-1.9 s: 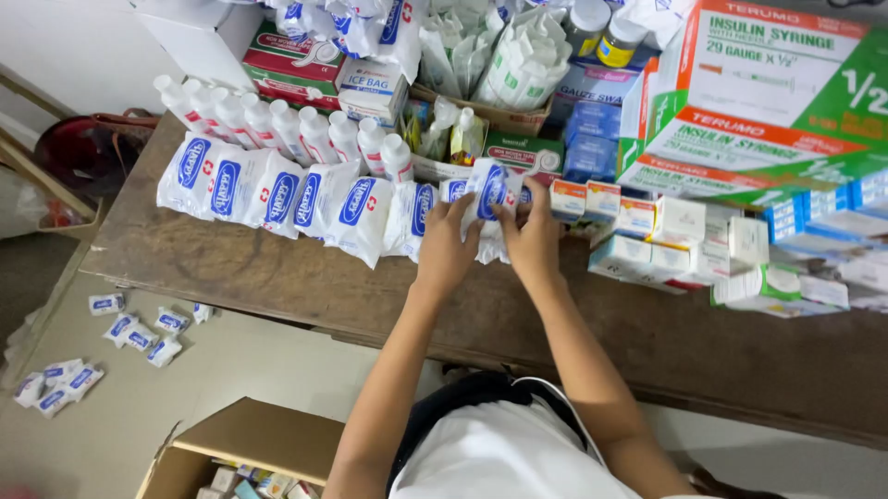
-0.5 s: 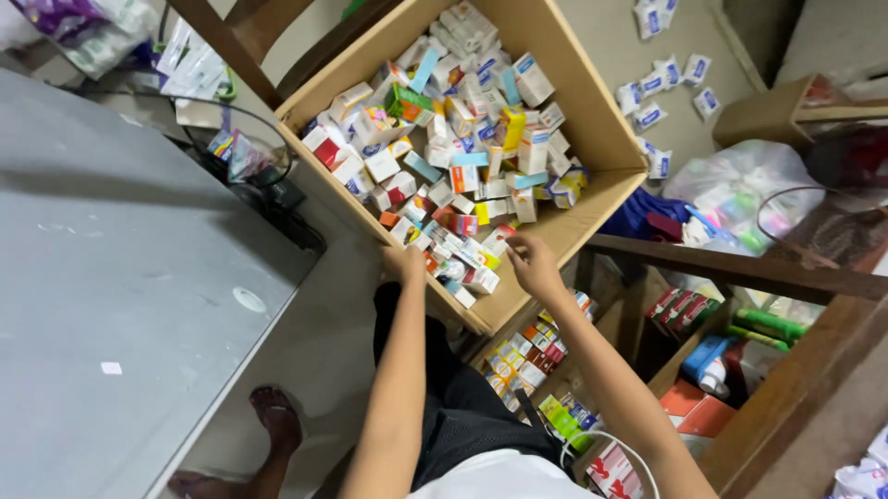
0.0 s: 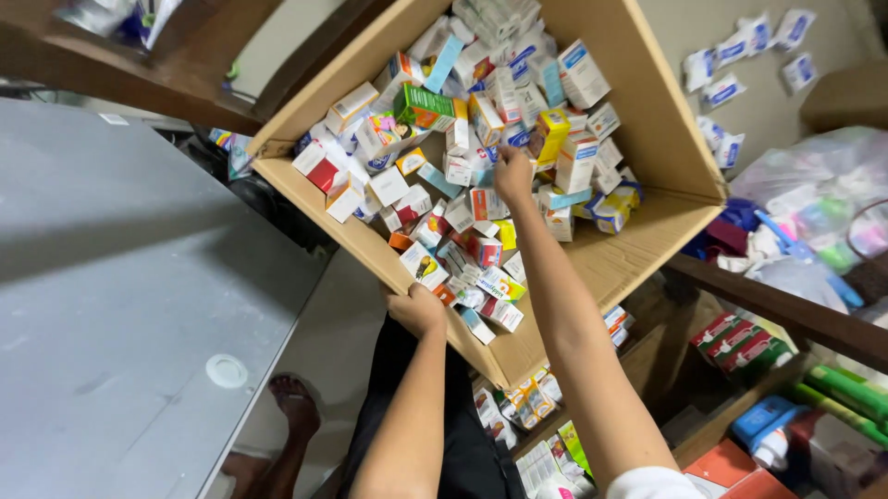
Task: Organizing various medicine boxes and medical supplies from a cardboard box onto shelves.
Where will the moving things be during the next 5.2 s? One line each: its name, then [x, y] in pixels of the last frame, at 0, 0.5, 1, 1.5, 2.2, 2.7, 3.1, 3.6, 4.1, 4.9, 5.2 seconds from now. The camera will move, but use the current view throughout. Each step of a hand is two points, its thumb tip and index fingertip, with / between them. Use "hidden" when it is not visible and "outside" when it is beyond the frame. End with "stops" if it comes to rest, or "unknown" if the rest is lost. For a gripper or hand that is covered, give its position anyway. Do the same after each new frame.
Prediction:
large open cardboard box: [486, 173] [545, 167] [464, 167] [484, 150] [484, 150] [484, 150] [484, 150] [484, 150] [505, 150] [526, 223] [518, 221]
white Happy cotton pack: hidden [529, 154] [613, 282] outside outside outside outside stops
left hand: [409, 286]/[393, 282] [434, 245]/[413, 227] [412, 245]/[388, 240] outside outside outside outside [445, 333]/[379, 344] [317, 235]/[281, 223] [358, 265]/[330, 247] [355, 257]/[328, 242]
right hand: [499, 154]/[498, 147] [532, 165]/[545, 162] [621, 319]/[628, 315] outside outside outside outside outside [433, 284]/[430, 268] [381, 213]/[385, 220] [370, 236]/[372, 228]

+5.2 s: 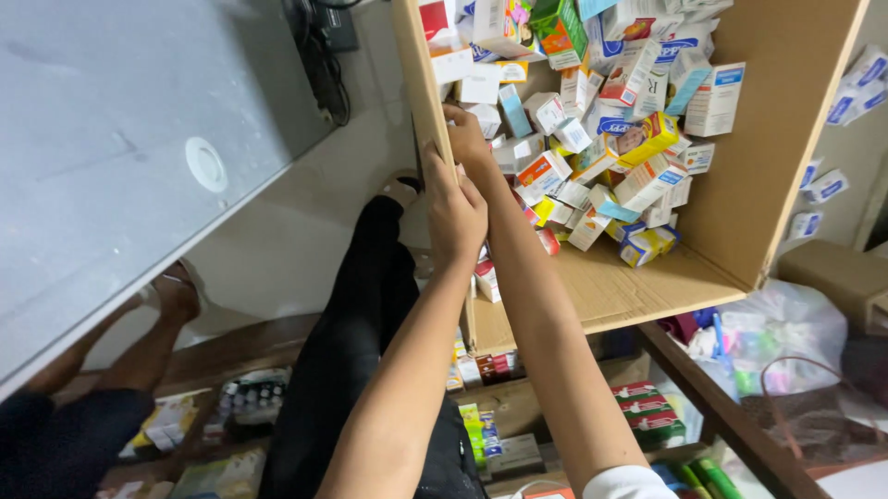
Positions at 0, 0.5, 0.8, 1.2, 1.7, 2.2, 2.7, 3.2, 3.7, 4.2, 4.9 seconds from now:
large open cardboard box: [610, 152] [566, 95] [520, 47] outside outside outside outside outside outside [573, 32] [522, 9]
white Happy cotton pack: hidden [440, 92] [646, 262] outside outside outside outside outside outside stops
left hand: [460, 170]/[428, 139] [461, 171]/[419, 143] [500, 223]/[453, 208] outside outside outside outside outside outside [668, 420]/[691, 403] [461, 159]/[436, 163]
right hand: [429, 124]/[428, 113] [469, 114]/[464, 116] [669, 299]/[679, 311] outside outside outside outside outside outside outside [542, 67]/[525, 52]

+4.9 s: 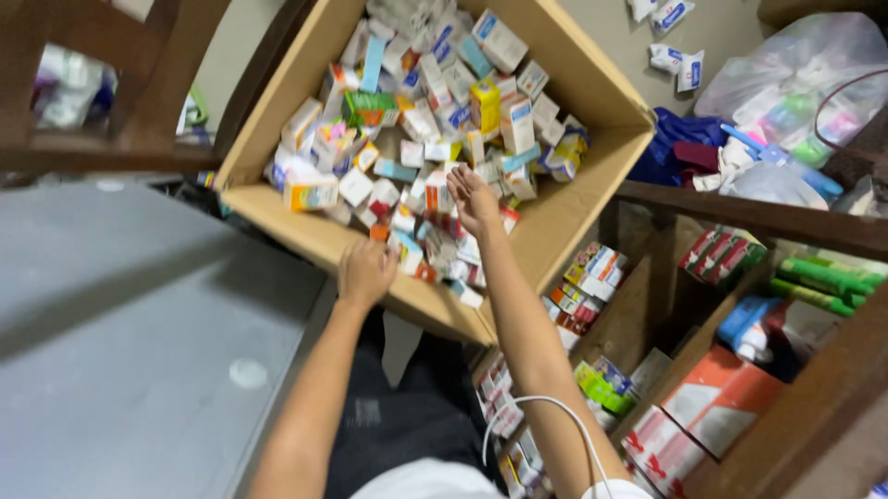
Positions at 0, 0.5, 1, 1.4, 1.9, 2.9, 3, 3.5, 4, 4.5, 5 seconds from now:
large open cardboard box: [437, 152] [444, 143] [442, 136] [420, 112] stops
white Happy cotton pack: hidden [452, 124] [478, 171] [611, 301] [824, 475] outside outside outside outside stops
left hand: [396, 252]/[387, 258] [396, 233]/[387, 244] [424, 236]/[408, 242] [679, 320]/[662, 293] outside outside outside outside outside [768, 366]/[804, 360] [390, 202]/[388, 192]
right hand: [466, 171]/[458, 166] [463, 113]/[462, 115] [496, 195]/[488, 193] [620, 347]/[622, 327] outside outside outside outside outside outside [618, 311]/[624, 296]

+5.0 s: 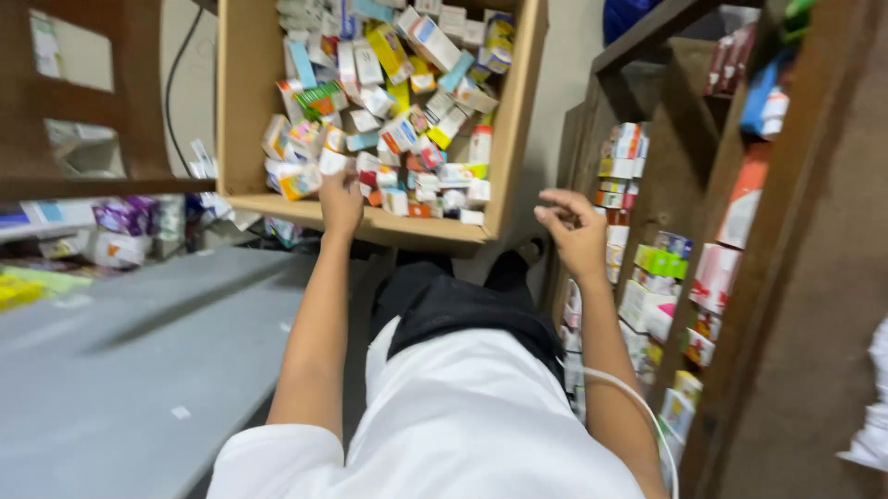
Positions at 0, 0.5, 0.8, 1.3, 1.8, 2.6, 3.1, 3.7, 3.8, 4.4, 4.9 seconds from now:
white Happy cotton pack: hidden [306, 207] [309, 212] [314, 220] [331, 200] [460, 213] [644, 310] [846, 418] [850, 407] outside outside
white Happy cotton pack: hidden hidden hidden hidden [321, 176] [415, 97] stops
left hand: [355, 181]/[353, 175] [292, 198]/[290, 205] [320, 203]/[311, 212] [325, 225]/[312, 217] [320, 191]/[312, 195] [454, 229]/[444, 187] [586, 285]/[587, 285] [841, 454]/outside [847, 457]/[876, 388] outside outside
right hand: [539, 212]/[543, 196] [446, 259]/[450, 249] [445, 259]/[448, 249] [441, 253]/[446, 244] [439, 222]/[445, 209] [497, 199]/[492, 195] [716, 338]/[709, 330] outside/[866, 416] outside outside outside

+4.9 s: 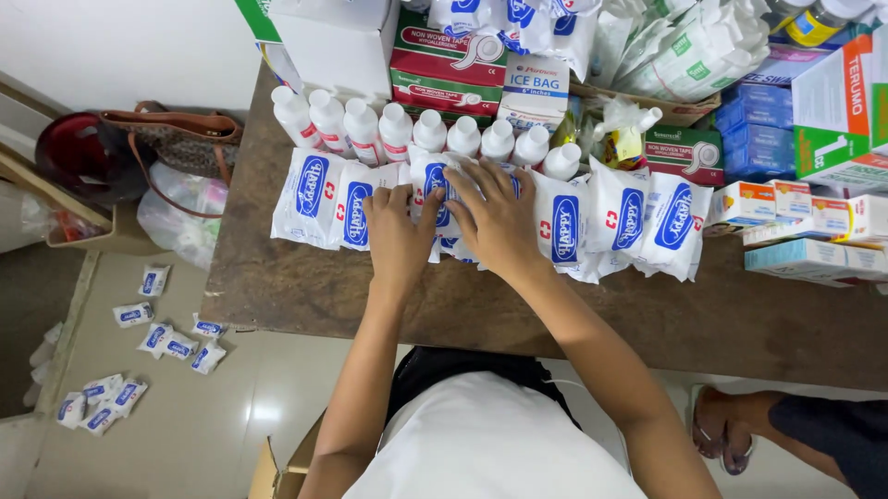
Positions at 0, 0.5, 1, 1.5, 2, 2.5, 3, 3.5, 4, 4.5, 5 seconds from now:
white Happy cotton pack: [434, 191] [411, 200] stops
white Happy cotton pack: outside outside outside outside outside outside outside outside [595, 427] [568, 361] [322, 237]
left hand: [441, 197]/[416, 195] [425, 203]/[409, 174] [411, 450]/[382, 448] outside outside outside outside outside [541, 440]/[533, 428] [514, 368]/[522, 364] [325, 245]/[298, 244]
right hand: [447, 205]/[447, 171] [476, 221]/[468, 206] [400, 490]/[404, 479] outside outside outside outside outside/[510, 485] [610, 403]/[587, 382] [567, 364]/[552, 334] [351, 206]/[349, 170]

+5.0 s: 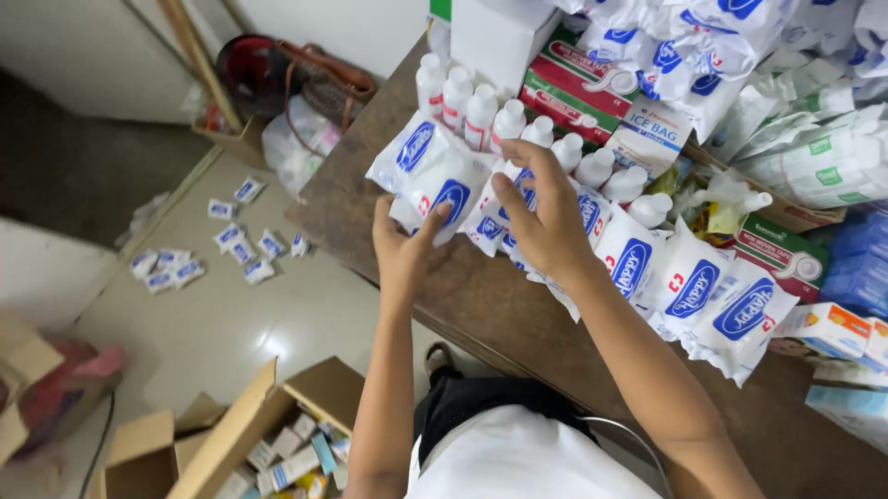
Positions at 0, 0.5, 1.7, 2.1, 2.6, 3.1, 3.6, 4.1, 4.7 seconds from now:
white Happy cotton pack: [444, 198] [470, 167] hidden hidden [491, 163] stops
white Happy cotton pack: [363, 453] [363, 453] [363, 453] [363, 453] [363, 453] [384, 471] outside outside outside
left hand: [445, 206]/[419, 197] [458, 166]/[463, 128] [437, 498]/outside outside [387, 494]/[374, 470] [410, 479]/[393, 469] outside outside outside
right hand: [494, 178]/[503, 147] [499, 184]/[478, 155] [578, 464]/[569, 452] [568, 467]/[563, 461] [606, 436]/[602, 425] [634, 410]/[631, 404] [611, 414]/[620, 406] outside outside

